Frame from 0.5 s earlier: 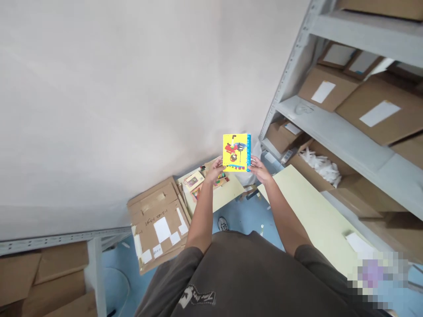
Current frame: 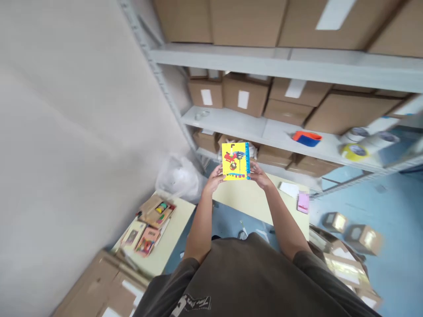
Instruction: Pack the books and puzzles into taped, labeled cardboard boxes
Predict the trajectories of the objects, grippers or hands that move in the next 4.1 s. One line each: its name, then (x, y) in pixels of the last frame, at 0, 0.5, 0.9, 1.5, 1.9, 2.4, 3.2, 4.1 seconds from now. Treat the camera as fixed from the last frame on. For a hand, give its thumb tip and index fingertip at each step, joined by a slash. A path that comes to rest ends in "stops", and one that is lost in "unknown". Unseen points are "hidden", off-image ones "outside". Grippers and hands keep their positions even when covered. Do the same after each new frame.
yellow picture book with blue spine: (236, 161) (266, 161) (264, 152) (268, 156) (270, 150) (268, 156) (241, 180) hidden
left hand: (226, 175)/(224, 164) (252, 167)/(253, 159) (264, 165)/(265, 152) (256, 159)/(257, 147) (271, 160)/(270, 145) (255, 164)/(257, 150) (234, 180)/(234, 176) unknown
right hand: (248, 175)/(248, 162) (274, 175)/(278, 162) (256, 167)/(263, 156) (275, 169)/(278, 158) (269, 168)/(272, 154) (277, 169)/(282, 159) unknown

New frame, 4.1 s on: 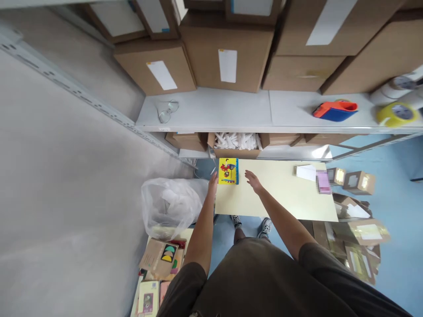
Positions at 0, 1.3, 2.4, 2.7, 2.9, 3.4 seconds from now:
orange and blue tape dispenser: (335, 110) (331, 107) (302, 189) (299, 191) (299, 192) (307, 192)
right hand: (244, 174)/(244, 170) (335, 116)/(332, 103) (309, 198)/(305, 193) (307, 199)/(302, 192) (307, 197)/(306, 185) (296, 188)/(296, 173)

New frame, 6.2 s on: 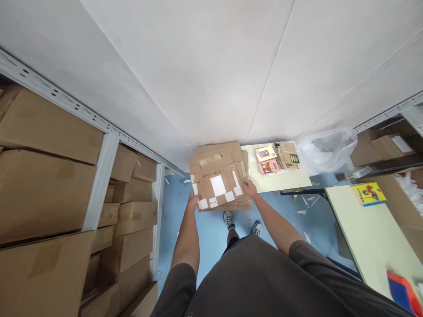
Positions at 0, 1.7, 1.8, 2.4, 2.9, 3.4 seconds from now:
brown cardboard box with white labels and handwriting: (217, 179) (217, 180) (218, 179) (269, 172) (419, 201) outside
left hand: (203, 193)/(198, 191) (200, 197)/(197, 191) (200, 198)/(198, 191) (242, 187)/(232, 169) (355, 190)/(354, 170) (422, 192)/outside
right hand: (244, 185)/(243, 178) (238, 188)/(237, 178) (238, 187)/(237, 179) (303, 191)/(300, 179) outside outside

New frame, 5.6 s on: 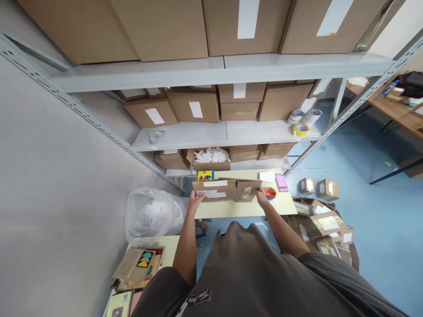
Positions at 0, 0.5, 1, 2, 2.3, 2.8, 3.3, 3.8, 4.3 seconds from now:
brown cardboard box with white labels and handwriting: (227, 189) (229, 188) (231, 187) (232, 189) (234, 193) stops
right hand: (252, 190)/(250, 182) (249, 185)/(246, 179) (253, 184)/(248, 183) (249, 192)/(248, 185) (248, 197)/(252, 188) (247, 199)/(250, 189) (248, 200)/(252, 189) (257, 195)/(260, 183) (270, 198)/(267, 192)

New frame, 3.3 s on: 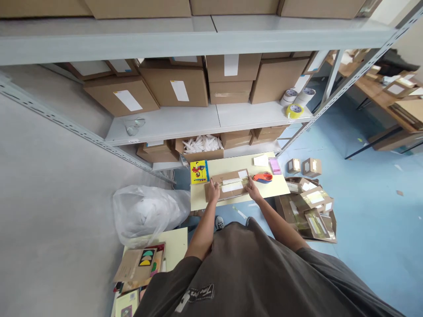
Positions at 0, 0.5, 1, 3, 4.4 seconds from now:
orange and blue tape dispenser: (262, 177) (262, 177) (263, 175) (250, 179) (253, 175)
brown cardboard box with white labels and handwriting: (229, 185) (231, 184) (231, 183) (241, 182) hidden
left hand: (217, 182)/(211, 178) (217, 181)/(210, 177) (218, 180)/(208, 178) (234, 172)/(233, 173) unknown
right hand: (246, 187)/(248, 175) (255, 181)/(256, 169) (266, 182)/(262, 176) (251, 180)/(254, 179) (251, 177)/(257, 176)

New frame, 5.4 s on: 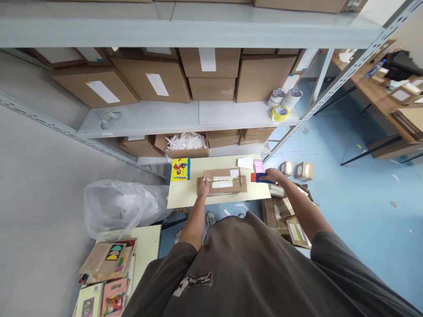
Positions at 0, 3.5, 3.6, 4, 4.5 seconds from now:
orange and blue tape dispenser: (262, 178) (259, 189) stops
brown cardboard box with white labels and handwriting: (222, 182) hidden (219, 172) (217, 173) (217, 175)

